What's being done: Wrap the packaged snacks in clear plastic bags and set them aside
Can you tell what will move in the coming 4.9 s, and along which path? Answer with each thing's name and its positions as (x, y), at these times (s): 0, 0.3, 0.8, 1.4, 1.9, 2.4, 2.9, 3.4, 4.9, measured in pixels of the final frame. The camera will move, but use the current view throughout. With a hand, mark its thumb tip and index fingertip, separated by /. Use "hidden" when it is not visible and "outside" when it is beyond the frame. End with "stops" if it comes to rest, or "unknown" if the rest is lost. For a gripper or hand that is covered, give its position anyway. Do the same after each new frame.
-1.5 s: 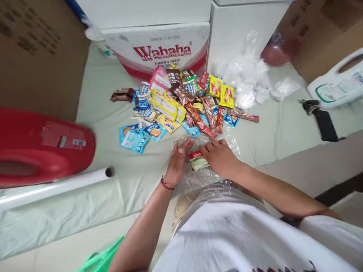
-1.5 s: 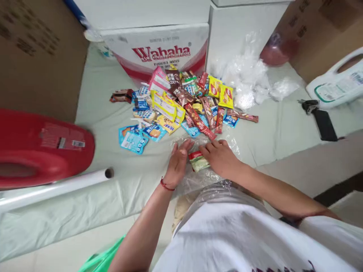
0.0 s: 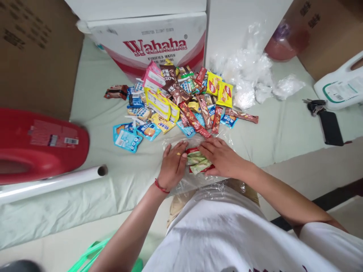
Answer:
bunch of green and red snack sticks: (199, 161) (201, 162) (209, 156) (205, 156) (235, 153) (198, 152) (206, 151) (195, 153) (198, 156)
left hand: (185, 154)/(189, 144) (187, 156)/(191, 144) (193, 163)/(194, 147) (202, 171)/(193, 148) (205, 178)/(191, 151) (179, 154)/(167, 142) (174, 152)/(172, 154) (172, 154)/(165, 146) (179, 157)/(185, 145)
right hand: (204, 172)/(198, 148) (210, 167)/(199, 151) (220, 163)/(214, 152) (214, 162)/(208, 155) (223, 162)/(223, 152) (204, 169)/(203, 156) (214, 165)/(209, 154) (203, 165)/(198, 147) (196, 170)/(193, 152)

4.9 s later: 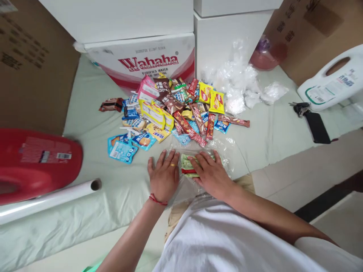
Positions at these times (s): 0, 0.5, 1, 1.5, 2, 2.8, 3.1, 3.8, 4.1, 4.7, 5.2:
bunch of green and red snack sticks: (194, 165) (199, 167) (199, 167) (200, 165) (200, 167) (200, 167) (199, 165) (199, 166) (198, 163) (197, 158) (199, 162)
clear plastic wrap sheet: (201, 168) (199, 170) (197, 176) (197, 167) (195, 167) (202, 166) (201, 164) (197, 164) (194, 162) (198, 158) (199, 162)
left hand: (175, 167)/(180, 155) (159, 200)/(170, 188) (154, 192)/(167, 183) (162, 183)/(161, 183) (151, 157)/(154, 154) (177, 158)/(179, 159) (169, 156)/(171, 158) (165, 152)/(163, 159) (154, 154)/(153, 158) (190, 176)/(193, 164) (203, 196)/(213, 185)
right hand: (192, 179)/(188, 160) (237, 190)/(223, 187) (228, 198)/(221, 199) (229, 173)/(229, 174) (228, 162)/(227, 159) (230, 173)/(221, 163) (190, 188)/(181, 174) (191, 183)/(182, 172) (194, 179)/(182, 170) (192, 180)/(181, 170) (192, 182)/(181, 167)

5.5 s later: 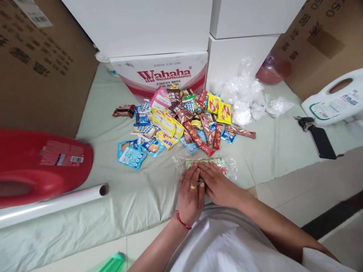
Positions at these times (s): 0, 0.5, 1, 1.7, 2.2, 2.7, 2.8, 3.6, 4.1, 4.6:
bunch of green and red snack sticks: (205, 167) (208, 171) (203, 170) (201, 171) (203, 172) (203, 171) (202, 171) (203, 175) (204, 175) (199, 172)
clear plastic wrap sheet: (205, 167) (205, 170) (203, 169) (201, 172) (202, 172) (207, 171) (207, 171) (208, 175) (206, 175) (198, 173)
left hand: (201, 183)/(201, 169) (202, 182)/(204, 169) (193, 183)/(197, 177) (167, 171)/(166, 167) unknown
right hand: (205, 185)/(192, 169) (199, 163)/(203, 158) (200, 186)/(190, 176) (201, 188)/(184, 183) (199, 192)/(185, 186) (200, 192)/(191, 185) (203, 198)/(197, 194) (244, 184)/(235, 185) (227, 176)/(228, 175) (209, 174)/(208, 174)

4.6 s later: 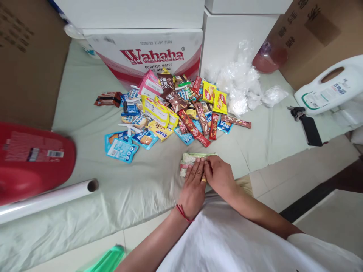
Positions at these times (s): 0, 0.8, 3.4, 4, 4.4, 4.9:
bunch of green and red snack sticks: (196, 163) (196, 161) hidden (271, 68) stops
clear plastic wrap sheet: (196, 163) (196, 161) hidden (271, 68) stops
left hand: (199, 180)/(209, 164) (208, 182)/(213, 164) unknown
right hand: (207, 164)/(205, 165) (225, 173)/(209, 160) unknown

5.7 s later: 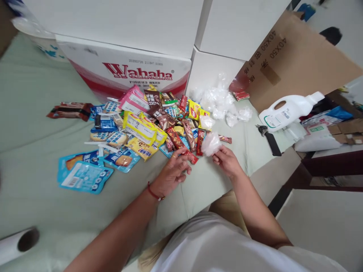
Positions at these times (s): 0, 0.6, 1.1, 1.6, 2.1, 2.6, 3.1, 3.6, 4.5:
crumpled clear plastic bag: (212, 144) (219, 158) (235, 150) (213, 157) (199, 162) (197, 161) (194, 162) (189, 156) (199, 167)
crumpled clear plastic bag: hidden (192, 168) (189, 94) (192, 105) (192, 105) (193, 97) hidden hidden hidden
crumpled clear plastic wad: (206, 122) (206, 122) (206, 122) (206, 122) (206, 122) (207, 121) (208, 121) (221, 111) (204, 109)
left hand: (189, 163)/(188, 151) (192, 165)/(183, 166) (214, 106)/(208, 111) (202, 170)/(194, 159) (192, 165)/(192, 168) (193, 166)/(192, 167) (192, 168)/(190, 169) (194, 164)/(187, 166) (187, 158)/(186, 163)
right hand: (213, 151)/(213, 153) (224, 158)/(226, 162) (239, 151)/(237, 154) (219, 160)/(216, 160) (208, 142)/(210, 148) (192, 100)/(190, 94) (209, 124)/(206, 114) (220, 107)/(221, 109) (213, 162)/(214, 166)

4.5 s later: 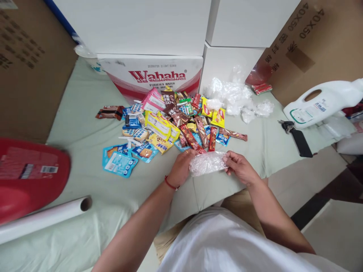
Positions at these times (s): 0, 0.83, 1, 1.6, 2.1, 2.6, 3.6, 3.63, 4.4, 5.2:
crumpled clear plastic bag: (208, 162) (208, 149) (207, 152) (212, 155) (207, 152) (207, 149) (209, 151) (209, 152) (213, 154) (206, 162)
left hand: (196, 153)/(197, 158) (196, 158)/(191, 158) (194, 158)/(188, 158) (193, 156)/(186, 152) (214, 175)/(215, 168) (208, 168)/(209, 168) (207, 167)/(206, 169) (207, 168)/(206, 169) (185, 153)/(182, 155) (191, 152)/(196, 158)
right hand: (222, 159)/(224, 163) (224, 157)/(227, 161) (222, 166)/(221, 166) (223, 151)/(227, 158) (214, 153)/(217, 159) (213, 161)/(216, 160) (209, 170)/(211, 160) (208, 171)/(211, 161) (243, 160)/(244, 161) (211, 156)/(208, 157)

